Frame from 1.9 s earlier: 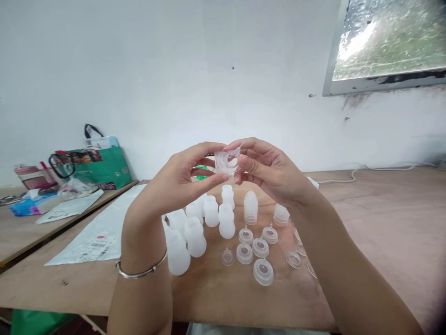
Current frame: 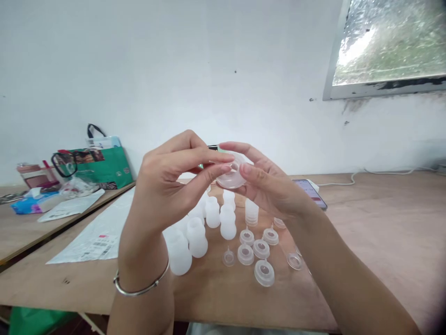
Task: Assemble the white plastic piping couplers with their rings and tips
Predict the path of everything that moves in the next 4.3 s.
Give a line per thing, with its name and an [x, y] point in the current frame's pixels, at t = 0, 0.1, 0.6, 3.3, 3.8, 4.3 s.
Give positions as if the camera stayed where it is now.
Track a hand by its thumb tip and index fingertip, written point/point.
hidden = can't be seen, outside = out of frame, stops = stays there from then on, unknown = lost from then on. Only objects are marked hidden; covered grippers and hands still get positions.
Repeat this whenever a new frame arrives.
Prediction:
translucent ring with clear tip: [232, 171] [230, 170] [234, 175] [240, 282] stops
translucent screw ring: hidden hidden hidden [339, 250] [337, 252] [330, 246]
left hand: [228, 165]/[245, 160] [227, 163]/[243, 161] [225, 157]/[230, 167] unknown
right hand: [236, 163]/[224, 148] [236, 162]/[222, 152] [243, 171]/[224, 161] [330, 247]/[330, 237] [330, 255]/[329, 245] [326, 250]/[325, 241]

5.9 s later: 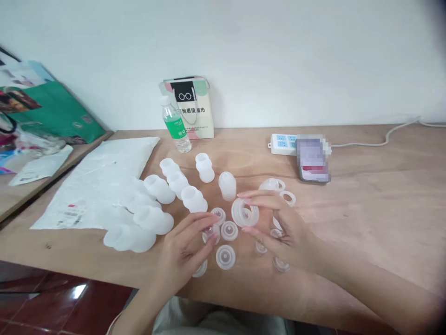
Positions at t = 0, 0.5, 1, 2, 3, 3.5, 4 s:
translucent screw ring: [245, 213] [195, 213] [122, 181] [135, 185] [144, 199] [294, 215] [285, 214]
clear silicone tip: [210, 234] [214, 218] [195, 181] [199, 207] [206, 221] [313, 219] hidden
left hand: [212, 235]/[219, 223] [217, 245]/[212, 202] [177, 198]/[194, 166] [208, 226]/[201, 206] [216, 241]/[214, 207] [214, 227]/[219, 209] unknown
right hand: [248, 231]/[246, 206] [220, 234]/[214, 211] [200, 177]/[192, 178] [212, 192]/[203, 205] [209, 225]/[205, 223] [315, 221]/[316, 216] [286, 227]/[277, 219]

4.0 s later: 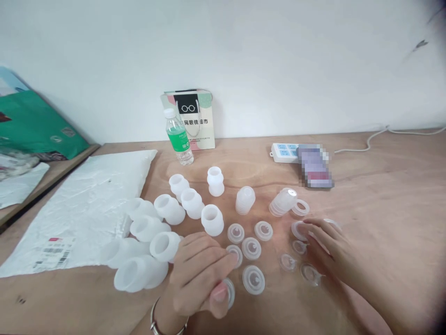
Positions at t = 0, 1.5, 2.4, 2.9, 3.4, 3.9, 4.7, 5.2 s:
translucent screw ring: [301, 230] [233, 230] [255, 231] [270, 239] [254, 243] [256, 244] [257, 248] [270, 272]
clear silicone tip: [288, 262] [277, 256] [255, 231] [256, 237] [244, 243] [247, 240] [246, 244] [265, 263]
right hand: [311, 237]/[299, 229] [291, 264]/[283, 261] [262, 240]/[264, 228] [272, 242]/[273, 234] [268, 269]/[269, 237] [255, 263]/[252, 231] [259, 260]/[254, 234] unknown

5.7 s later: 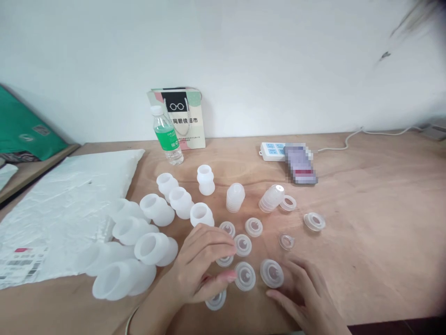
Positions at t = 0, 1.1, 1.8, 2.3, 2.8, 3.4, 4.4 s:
translucent screw ring: [287, 203] [287, 208] [285, 215] [206, 253] [202, 256] [214, 256] [220, 265]
clear silicone tip: hidden [216, 243] [218, 252] [201, 256] [202, 255] [217, 255] [225, 262]
left hand: [234, 276]/[241, 255] [226, 246]/[233, 227] [241, 278]/[226, 239] [205, 268]/[200, 221] [197, 269]/[201, 222] [235, 267]/[222, 233] [240, 285]/[227, 233]
right hand: [276, 289]/[282, 267] [278, 217]/[279, 210] [287, 224]/[280, 197] [215, 273]/[213, 233] [228, 251]/[202, 245] [239, 245]/[234, 254] [251, 244]/[246, 247]

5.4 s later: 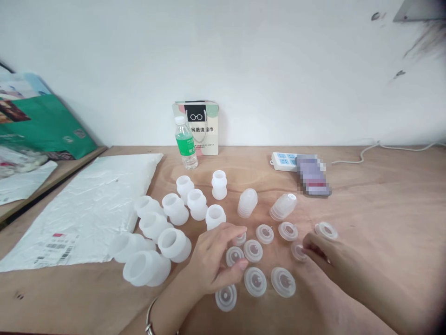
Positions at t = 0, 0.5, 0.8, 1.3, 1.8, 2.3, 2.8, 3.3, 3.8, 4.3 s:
clear silicone tip: [299, 250] [251, 251] [211, 236] [221, 233] [234, 232] [242, 231] [242, 229] [245, 237] [239, 243] [243, 250]
translucent screw ring: hidden hidden hidden [309, 191] [247, 223] [245, 232] [247, 226] [245, 239] [238, 244] [241, 253]
left hand: [246, 264]/[249, 231] [258, 267]/[260, 236] [225, 251]/[212, 227] [231, 248]/[224, 222] [239, 248]/[232, 220] [247, 257]/[239, 222] [235, 240]/[241, 220] [255, 275]/[249, 221] [248, 250]/[244, 219] [253, 259]/[245, 235]
right hand: [304, 245]/[312, 254] [272, 251]/[267, 254] [298, 200]/[296, 195] [301, 191]/[296, 184] [252, 235]/[247, 208] [253, 244]/[248, 220] [256, 235]/[252, 220] [256, 250]/[245, 231] [243, 242]/[238, 243] [256, 233]/[249, 243]

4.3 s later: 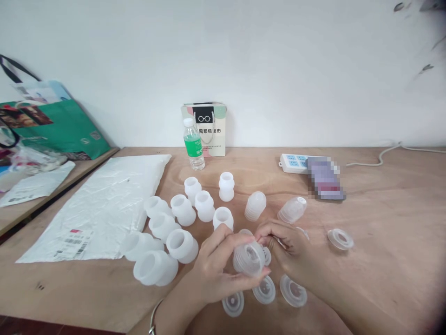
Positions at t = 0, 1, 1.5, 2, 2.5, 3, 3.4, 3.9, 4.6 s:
clear silicone tip: [252, 256] [244, 206] [229, 211] [247, 207] [265, 215] [264, 218] [257, 215] [241, 207] [257, 221]
translucent screw ring: [249, 258] [239, 208] [229, 217] [245, 217] [260, 225] [259, 228] [254, 223] [239, 216] [254, 229]
white plastic bottle-shaped coupler: [223, 220] [223, 220] [228, 229] [243, 247] [248, 262] [248, 262] [245, 254] [237, 245] [242, 255]
left hand: [262, 265]/[255, 239] [249, 241]/[219, 203] [236, 230]/[227, 206] [254, 248]/[243, 218] [253, 255]/[246, 213] [252, 259]/[246, 216] [252, 257]/[239, 209] [240, 245]/[226, 204] [252, 264]/[234, 211]
right hand: [265, 237]/[258, 248] [238, 219]/[238, 203] [228, 224]/[228, 198] [249, 227]/[245, 203] [269, 237]/[254, 215] [266, 238]/[252, 221] [276, 245]/[255, 210] [283, 225]/[269, 207] [265, 236]/[263, 208]

